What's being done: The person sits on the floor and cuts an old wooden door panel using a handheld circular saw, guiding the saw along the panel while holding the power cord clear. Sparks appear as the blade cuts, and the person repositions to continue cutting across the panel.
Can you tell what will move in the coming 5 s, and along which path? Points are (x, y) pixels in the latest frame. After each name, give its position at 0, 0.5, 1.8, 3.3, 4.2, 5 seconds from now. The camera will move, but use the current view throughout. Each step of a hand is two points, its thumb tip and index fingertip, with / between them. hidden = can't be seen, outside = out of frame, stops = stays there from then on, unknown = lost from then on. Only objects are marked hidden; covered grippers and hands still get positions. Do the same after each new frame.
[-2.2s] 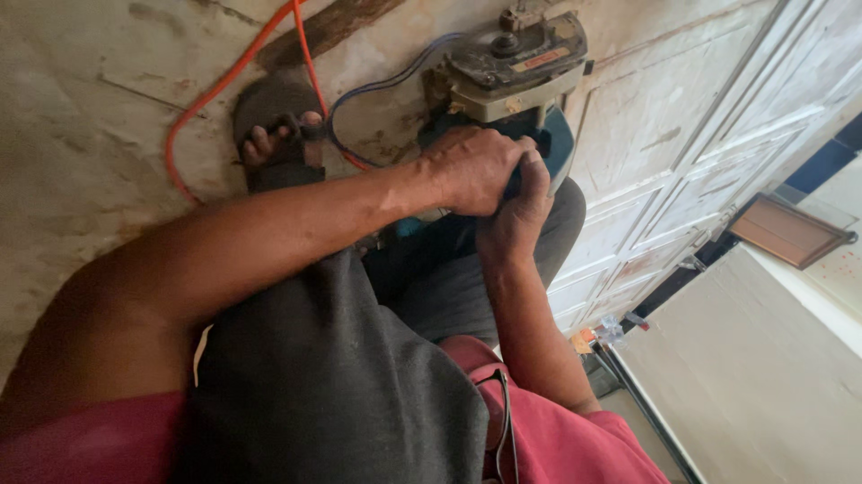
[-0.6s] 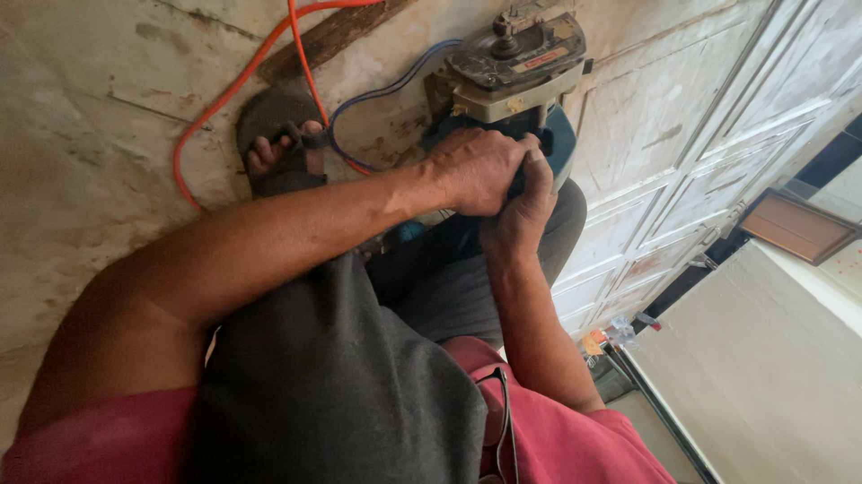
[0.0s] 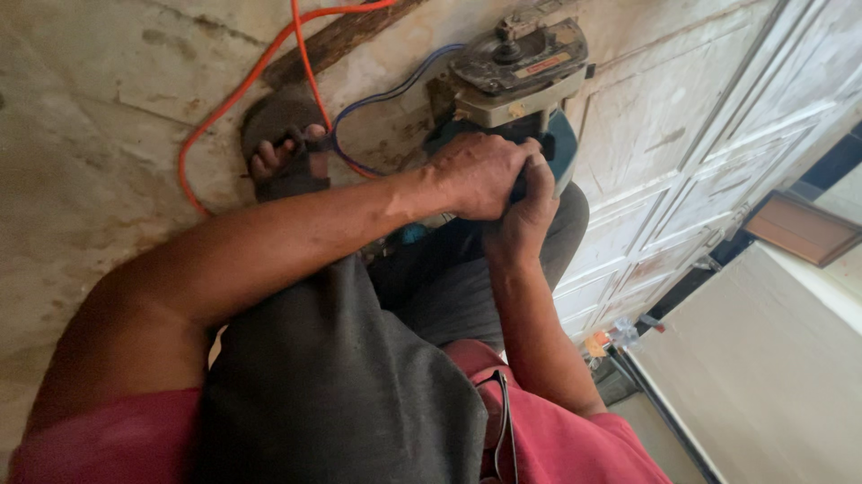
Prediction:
teal and grey handheld circular saw: (513, 105) (511, 104) (515, 102) (524, 95) (544, 96) (559, 93)
left hand: (507, 190)/(521, 160) (507, 191)/(523, 162) (511, 193)/(536, 145) (516, 188)/(543, 137) (534, 182)/(565, 145) (549, 176)/(573, 149)
right hand: (539, 162)/(523, 143) (536, 162)/(519, 150) (539, 160)/(522, 146) (546, 154)/(530, 138) (569, 151)/(554, 131) (585, 140)/(567, 136)

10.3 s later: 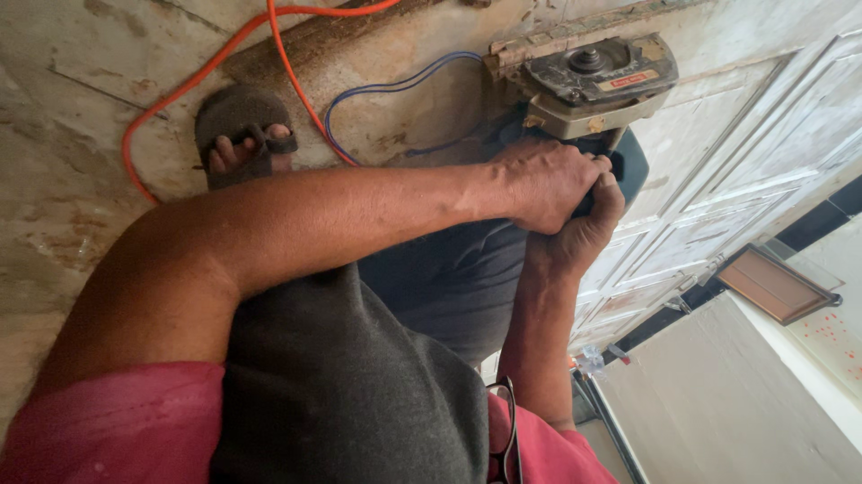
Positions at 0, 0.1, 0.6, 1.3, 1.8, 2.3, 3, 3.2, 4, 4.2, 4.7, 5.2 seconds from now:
teal and grey handheld circular saw: (586, 117) (586, 116) (584, 118) (586, 119) (588, 120) (589, 119) (588, 123) (588, 123) (599, 122) (601, 121) (609, 120) (614, 118)
left hand: (570, 205)/(593, 179) (567, 205)/(591, 180) (565, 206)/(595, 177) (571, 207)/(598, 178) (570, 205)/(598, 175) (573, 206)/(598, 176) (568, 208)/(594, 178) (571, 208)/(594, 182) (581, 207)/(606, 178) (585, 207)/(607, 180) (591, 206)/(614, 177) (597, 203)/(620, 175)
right hand: (611, 175)/(597, 158) (613, 174)/(597, 159) (606, 178)/(594, 160) (610, 181)/(596, 163) (611, 178)/(599, 161) (610, 179)/(598, 162) (611, 181)/(598, 163) (609, 182)/(597, 165) (617, 183)/(606, 168) (620, 183)/(608, 166) (628, 183)/(616, 167) (634, 179)/(623, 162)

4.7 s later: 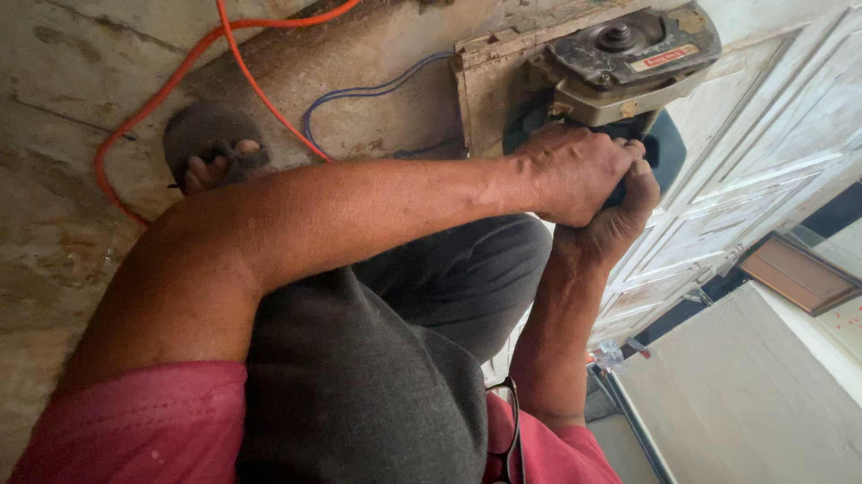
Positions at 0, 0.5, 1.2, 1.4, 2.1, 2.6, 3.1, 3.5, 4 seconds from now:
teal and grey handheld circular saw: (620, 95) (625, 93) (635, 94) (641, 90) (657, 86) (674, 79) (679, 72) (680, 67) (623, 81)
left hand: (603, 193)/(627, 160) (609, 190)/(634, 157) (613, 191)/(637, 158) (620, 188)/(645, 155) (632, 186)/(651, 158) (649, 180)/(669, 151) (648, 177)/(690, 124) (651, 170)/(677, 133) (608, 183)/(639, 142)
right hand: (643, 166)/(628, 148) (650, 161)/(637, 142) (660, 160)/(645, 145) (664, 160)/(649, 145) (680, 158)/(666, 141) (703, 150)/(687, 137) (706, 144)/(695, 122) (714, 141)/(695, 133) (660, 148)/(643, 135)

